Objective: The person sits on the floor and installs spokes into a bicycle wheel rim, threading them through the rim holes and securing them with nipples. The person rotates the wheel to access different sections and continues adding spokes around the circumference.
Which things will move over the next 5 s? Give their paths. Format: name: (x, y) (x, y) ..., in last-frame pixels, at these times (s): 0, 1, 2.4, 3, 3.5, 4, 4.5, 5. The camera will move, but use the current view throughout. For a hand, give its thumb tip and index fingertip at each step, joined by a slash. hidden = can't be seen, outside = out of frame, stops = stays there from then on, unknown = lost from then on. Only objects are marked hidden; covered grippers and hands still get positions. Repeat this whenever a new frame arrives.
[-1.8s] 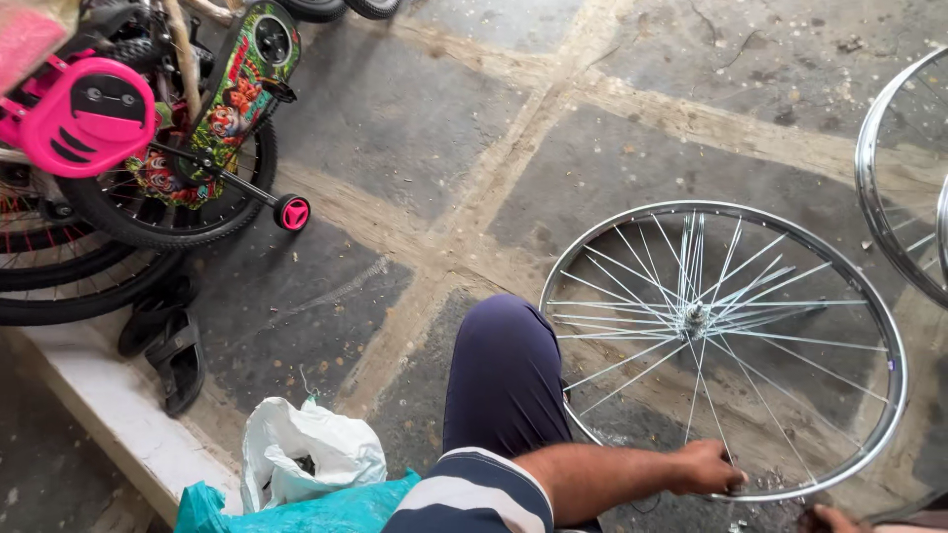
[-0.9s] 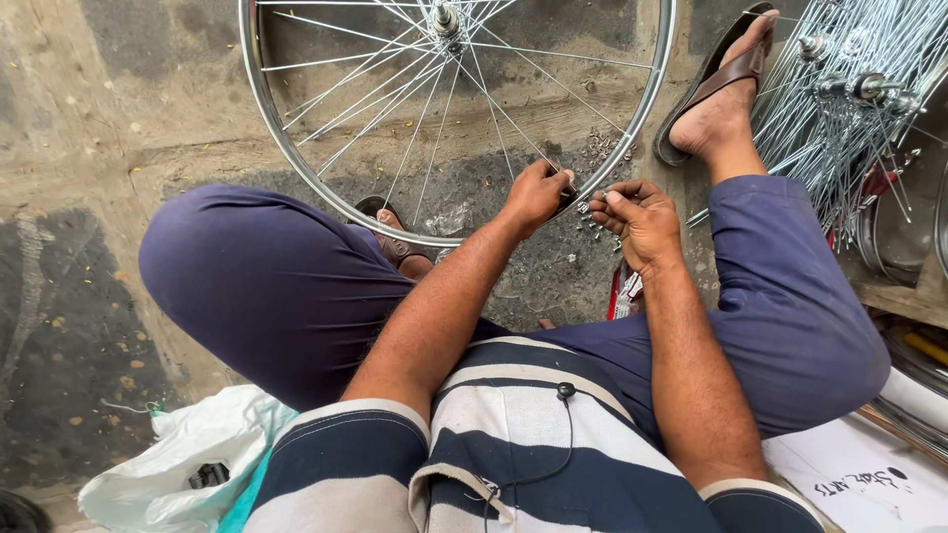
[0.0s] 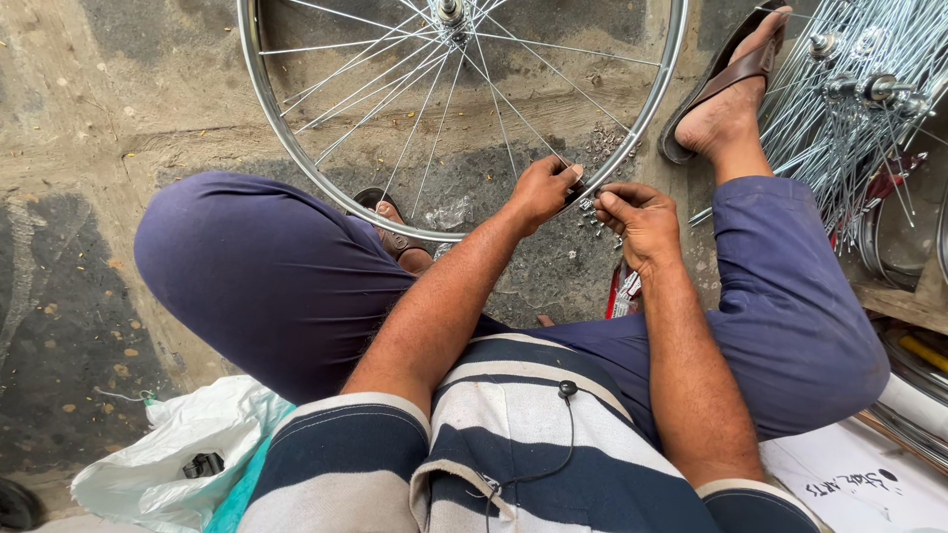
partly laced silver bicycle wheel: (453, 24) (458, 25) (461, 27) (482, 28) (482, 22) (458, 23) (506, 27) (509, 26)
left hand: (580, 167)/(576, 180) (581, 170)/(576, 189) (588, 182)/(586, 183) (602, 187)/(593, 191) (602, 183)/(592, 184) (571, 197)/(565, 188) (627, 164)/(603, 170) (632, 150)/(606, 171)
right hand: (608, 197)/(608, 189) (588, 195)/(609, 185) (594, 195)/(599, 185) (596, 200)/(605, 204) (615, 184)/(617, 183) (598, 142)/(600, 143) (600, 154)/(604, 155) unknown

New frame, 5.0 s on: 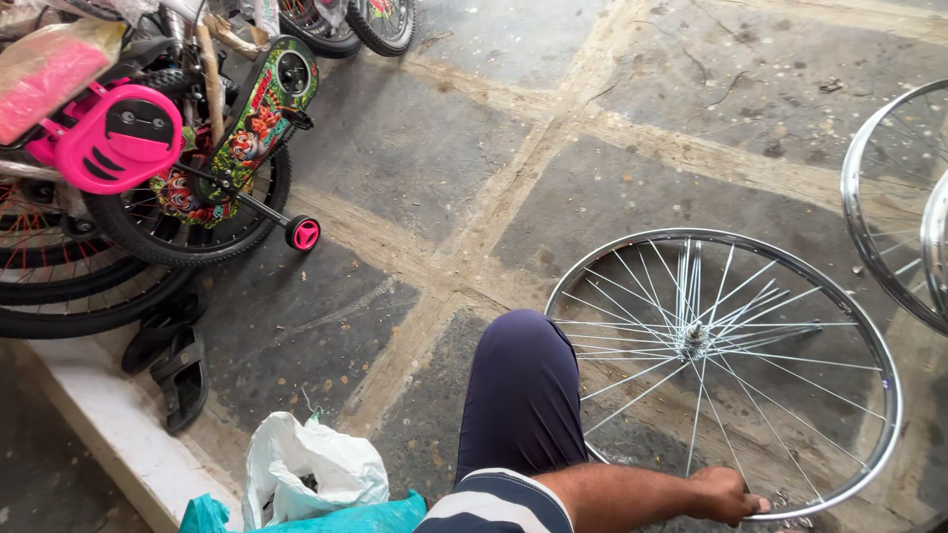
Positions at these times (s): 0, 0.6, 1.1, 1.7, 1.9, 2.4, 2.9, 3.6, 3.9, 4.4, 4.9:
partly laced silver bicycle wheel: (711, 358) (706, 355) (694, 339) (688, 347) (695, 366) (692, 376) (679, 372) (688, 358) (683, 365) (687, 369) (688, 387)
left hand: (776, 507)/(742, 515) (747, 492)/(753, 488) (736, 475)/(740, 468) (712, 500)/(718, 495) (691, 471)/(677, 452) (699, 502)/(689, 512) (715, 507)/(702, 519) (706, 514)/(702, 505) (706, 506)/(700, 502) (615, 278)/(606, 273) (601, 269)/(591, 264)

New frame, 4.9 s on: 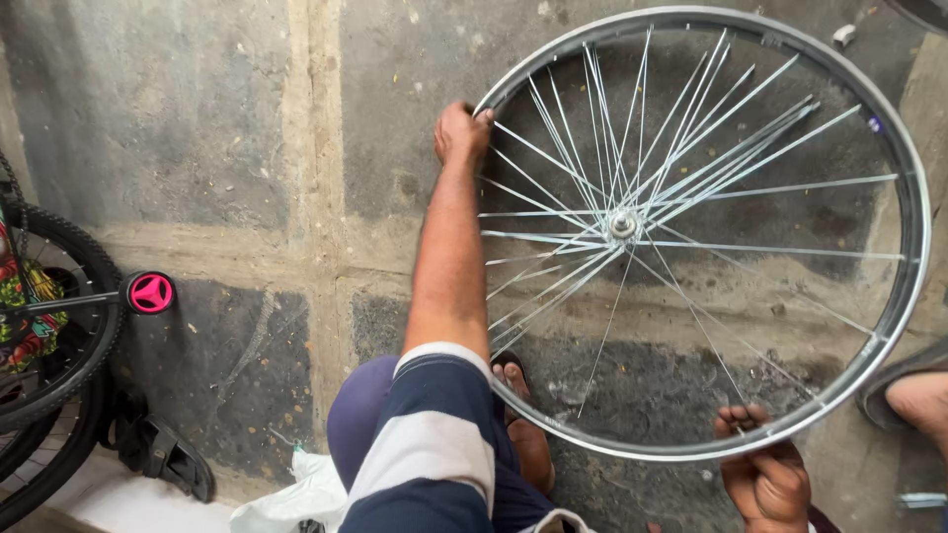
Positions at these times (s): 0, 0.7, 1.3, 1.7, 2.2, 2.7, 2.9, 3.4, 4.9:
partly laced silver bicycle wheel: (667, 230) (661, 238) (640, 261) (645, 263) (635, 263) (623, 261) (626, 260) (635, 265) (626, 263)
left hand: (488, 115)/(474, 114) (473, 125)/(476, 113) (536, 80)/(549, 68) (551, 68)/(568, 63) (610, 49)/(628, 41) (675, 39)/(690, 45) (674, 42)/(686, 47) (750, 67)/(768, 75) (790, 109)/(804, 122)
right hand: (748, 440)/(751, 410) (742, 443)/(749, 410) (739, 469)/(745, 430) (742, 471)/(749, 437) (737, 467)/(743, 432) (727, 457)/(733, 425) (730, 457)/(738, 426) (734, 461)/(740, 430) (724, 454)/(734, 422)

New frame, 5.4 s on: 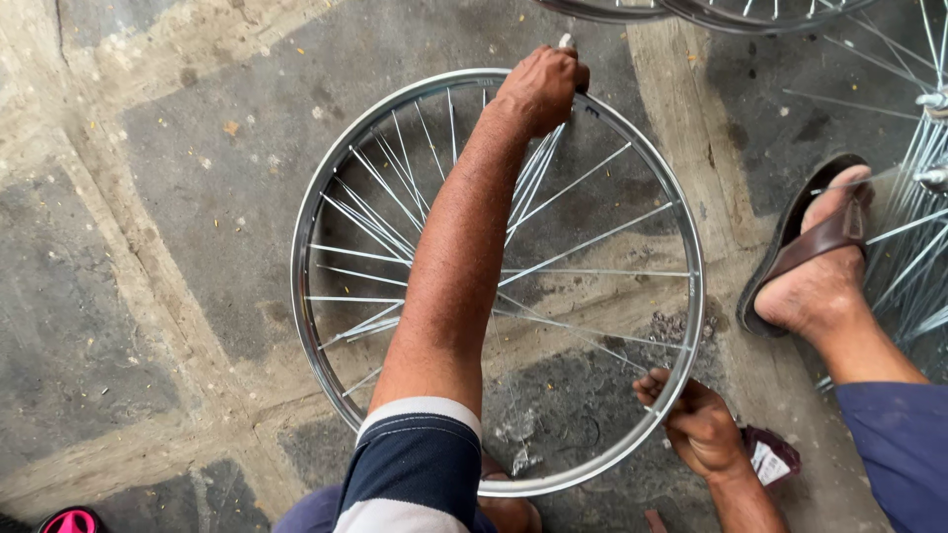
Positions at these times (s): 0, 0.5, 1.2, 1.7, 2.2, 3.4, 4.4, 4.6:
partly laced silver bicycle wheel: (496, 281) (472, 252) (451, 246) (443, 243) (445, 246) (455, 242) (465, 225) (453, 237)
left hand: (561, 80)/(579, 86) (643, 330)/(646, 317) (619, 354)/(625, 342) (620, 346)/(625, 339) (622, 349)/(626, 340) (640, 345)/(645, 319) (636, 343)/(642, 331) (646, 329)/(640, 317)
right hand: (664, 412)/(657, 377) (657, 360)/(654, 327) (640, 349)/(656, 319) (637, 346)/(654, 330) (637, 348)/(652, 334) (640, 364)/(648, 350) (651, 352)/(654, 331) (638, 369)/(645, 339)

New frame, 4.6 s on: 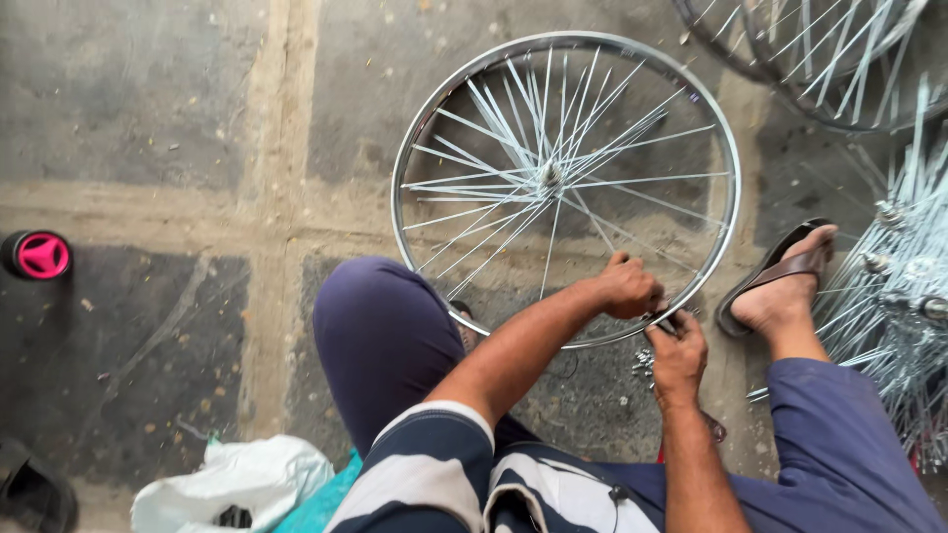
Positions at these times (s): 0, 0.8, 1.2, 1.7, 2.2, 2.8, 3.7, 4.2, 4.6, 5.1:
partly laced silver bicycle wheel: (561, 184) (562, 186) (573, 185) (591, 195) (579, 203) (581, 211) stops
left hand: (658, 308)/(653, 304) (659, 312)/(650, 311) (655, 317)/(648, 310) (597, 352)/(586, 351) (592, 365)/(584, 367) (590, 375)/(583, 374) (593, 383)/(584, 379) stops
right hand: (650, 323)/(661, 305) (650, 323)/(660, 309) (672, 308)/(697, 302) (744, 220)/(764, 198) (743, 222)/(752, 202) (752, 181)/(755, 158) (732, 142)/(734, 118) (717, 125)/(727, 124) (718, 130)/(726, 117) (708, 132)/(731, 123)

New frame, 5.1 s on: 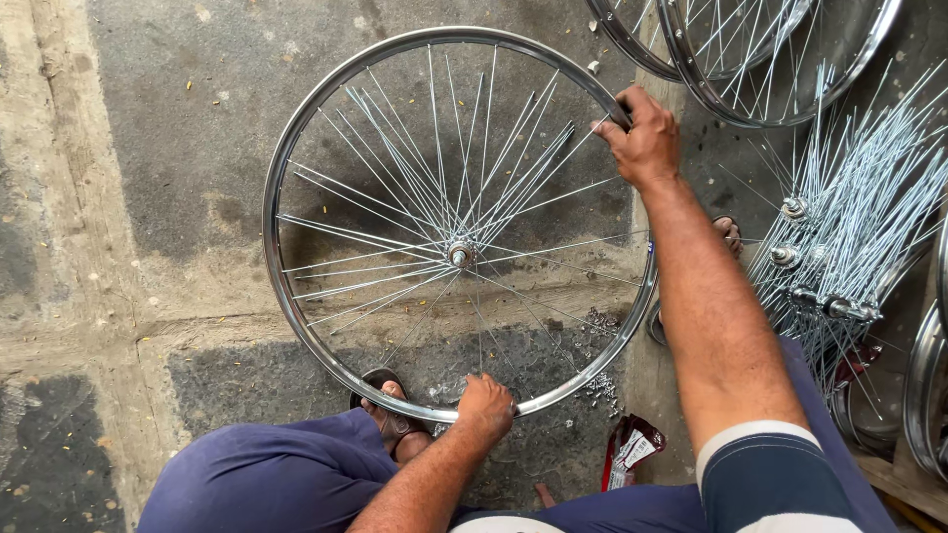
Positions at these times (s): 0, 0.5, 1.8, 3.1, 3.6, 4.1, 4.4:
partly laced silver bicycle wheel: (461, 234) (462, 237) (448, 194) (462, 206) (471, 189) (466, 200) (440, 198)
left hand: (505, 411)/(495, 404) (507, 415)/(493, 405) (535, 351)/(528, 341) (501, 254)/(474, 230) (470, 253)/(469, 252) (486, 282)/(471, 282) (499, 283)/(462, 272)
right hand: (594, 124)/(619, 113) (592, 129)/(618, 116) (548, 343)/(543, 339) (541, 361)/(555, 343) (580, 311)/(616, 296) (479, 388)/(496, 332) (483, 372)/(496, 328)

